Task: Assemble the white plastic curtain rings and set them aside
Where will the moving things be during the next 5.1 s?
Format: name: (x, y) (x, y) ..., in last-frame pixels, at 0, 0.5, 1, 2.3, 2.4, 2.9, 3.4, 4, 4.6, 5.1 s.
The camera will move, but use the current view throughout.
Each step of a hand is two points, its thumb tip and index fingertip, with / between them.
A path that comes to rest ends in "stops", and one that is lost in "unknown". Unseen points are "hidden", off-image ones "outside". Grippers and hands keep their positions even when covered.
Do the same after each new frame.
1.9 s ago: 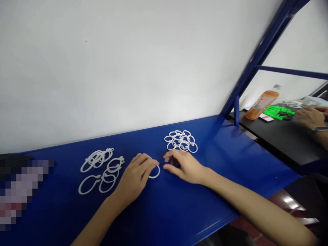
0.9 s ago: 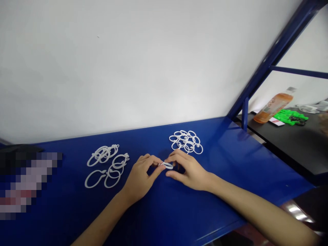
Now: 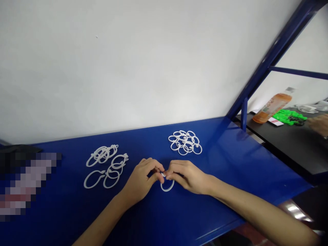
white plastic curtain ring: (167, 183) (182, 146) (183, 143) hidden hidden hidden hidden hidden hidden hidden
white plastic curtain ring: hidden hidden hidden (162, 163) (165, 161) (168, 170) (170, 173) (168, 170) (166, 181) (161, 165)
white plastic curtain ring: hidden hidden hidden (158, 165) (155, 165) (155, 164) hidden hidden (150, 162) (150, 162)
white plastic curtain ring: hidden hidden hidden (153, 167) (152, 168) (151, 166) hidden hidden hidden (146, 165)
left hand: (159, 170)/(161, 175) (138, 155)/(135, 147) (133, 156)/(134, 149) (155, 171)/(163, 158) (156, 170)/(162, 158) (159, 171)/(161, 156) (162, 170)/(167, 163) (162, 167)/(159, 162) (161, 168)/(163, 175) (155, 158)/(156, 154)
right hand: (168, 177)/(166, 181) (182, 142)/(179, 142) (186, 138)/(185, 138) (169, 164)/(167, 162) (170, 162)/(168, 158) (170, 164)/(164, 164) (168, 166)/(166, 167) (171, 164)/(169, 163) (167, 175)/(164, 178) (169, 172)/(165, 168)

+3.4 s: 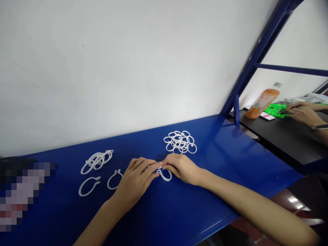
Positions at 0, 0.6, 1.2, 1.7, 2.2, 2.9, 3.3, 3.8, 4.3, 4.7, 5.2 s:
white plastic curtain ring: (165, 174) (162, 171) (161, 183) (155, 167) (177, 143) hidden hidden hidden hidden hidden hidden
white plastic curtain ring: hidden hidden (144, 165) (144, 165) (146, 166) (152, 165) (158, 167) (159, 168) (163, 174) (164, 177) (164, 177)
white plastic curtain ring: hidden hidden hidden (140, 168) (141, 169) (143, 168) (147, 163) stops
left hand: (157, 172)/(162, 165) (156, 169)/(153, 164) (155, 169)/(158, 176) (149, 160)/(150, 157) (143, 170)/(149, 159) (146, 168)/(152, 160) (149, 169)/(153, 161) (150, 167)/(156, 160) (152, 171)/(158, 169) (152, 171)/(158, 172) (152, 171)/(158, 171)
right hand: (163, 167)/(161, 168) (165, 165)/(163, 164) (161, 177)/(159, 179) (162, 173)/(160, 169) (174, 143)/(173, 142) (161, 170)/(158, 165) (159, 174)/(161, 173) (159, 178)/(160, 171) (161, 169)/(159, 168) (162, 170)/(159, 171) (162, 170)/(159, 172)

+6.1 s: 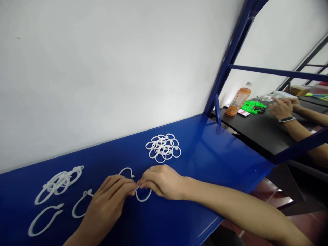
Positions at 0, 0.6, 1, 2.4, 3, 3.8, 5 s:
white plastic curtain ring: (143, 193) (143, 193) (144, 194) (136, 177) (171, 143) hidden hidden
white plastic curtain ring: (126, 175) (126, 175) (126, 175) (126, 175) (125, 175) (129, 184) (138, 191)
left hand: (128, 186)/(136, 190) (129, 186)/(137, 190) (130, 187)/(136, 185) (131, 180)/(132, 169) (130, 179)/(127, 166) (137, 184)/(136, 173) (144, 194)/(142, 182)
right hand: (142, 184)/(140, 187) (142, 185)/(140, 187) (142, 186)/(141, 189) (145, 174)/(142, 174) (169, 141)/(168, 141) (145, 181)/(139, 176) (140, 188)/(145, 189)

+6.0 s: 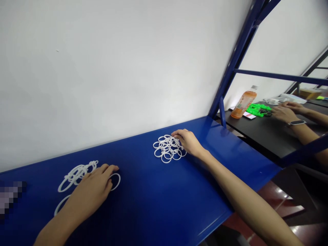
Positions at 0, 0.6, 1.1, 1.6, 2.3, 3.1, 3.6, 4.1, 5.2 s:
white plastic curtain ring: (113, 181) (118, 179) (134, 173) (149, 178) (145, 182) (146, 174) (160, 159) (160, 163) hidden
left hand: (110, 178)/(119, 169) (116, 173)/(114, 170) (130, 170)/(132, 164) (144, 177)/(145, 172) (143, 174)/(140, 176) (139, 172)/(135, 168) (93, 169)/(92, 170) (118, 164)/(118, 155) (139, 175)/(141, 165)
right hand: (176, 135)/(171, 136) (173, 135)/(170, 135) (157, 160)/(153, 156) (152, 172)/(147, 173) (151, 177)/(148, 176) (154, 168)/(149, 168) (163, 153)/(162, 155) (164, 155)/(161, 155) (147, 184)/(144, 179)

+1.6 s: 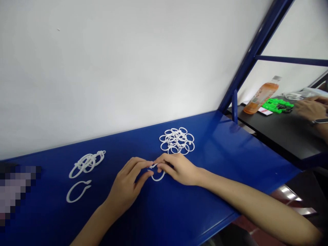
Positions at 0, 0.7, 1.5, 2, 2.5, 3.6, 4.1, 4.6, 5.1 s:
white plastic curtain ring: (157, 172) (152, 176) (154, 168) (168, 154) (167, 158) hidden hidden hidden hidden
white plastic curtain ring: hidden hidden hidden hidden hidden (147, 167) (154, 161) (157, 179) (157, 189)
white plastic curtain ring: hidden hidden hidden hidden hidden (147, 162) (136, 158) stops
white plastic curtain ring: hidden hidden hidden hidden hidden (144, 157) (132, 156) (129, 157) (129, 157)
left hand: (151, 170)/(152, 166) (150, 167)/(147, 169) (146, 165)/(142, 160) (101, 159)/(100, 160) (125, 156)/(124, 147) (146, 167)/(147, 157) (139, 163)/(136, 156) (153, 173)/(152, 174) (156, 178)/(151, 185)
right hand: (159, 165)/(154, 166) (158, 170)/(155, 169) (161, 162)/(156, 161) (170, 147)/(169, 148) (171, 149)/(168, 148) (153, 177)/(151, 171) (157, 169)/(160, 165) (157, 172)/(155, 170) (156, 183)/(157, 183)

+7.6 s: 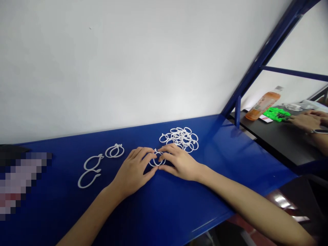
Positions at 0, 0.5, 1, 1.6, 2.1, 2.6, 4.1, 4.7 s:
white plastic curtain ring: (159, 159) (163, 160) (162, 158) (160, 162) (162, 167) (159, 168) (163, 162) (173, 129)
white plastic curtain ring: (155, 159) (151, 157) (143, 160) hidden hidden hidden hidden (141, 160)
left hand: (154, 164)/(156, 158) (152, 161)/(152, 150) (149, 158)/(150, 150) (152, 158)/(157, 156) (152, 160)/(159, 162) (148, 160)/(156, 164) (156, 162)/(160, 159) (147, 155)/(144, 150)
right hand: (159, 168)/(159, 162) (159, 168)/(159, 153) (158, 168)/(159, 153) (163, 159)/(161, 157) (163, 160)/(162, 162) (162, 162)/(161, 165) (163, 158)/(163, 154) (173, 125)/(172, 125)

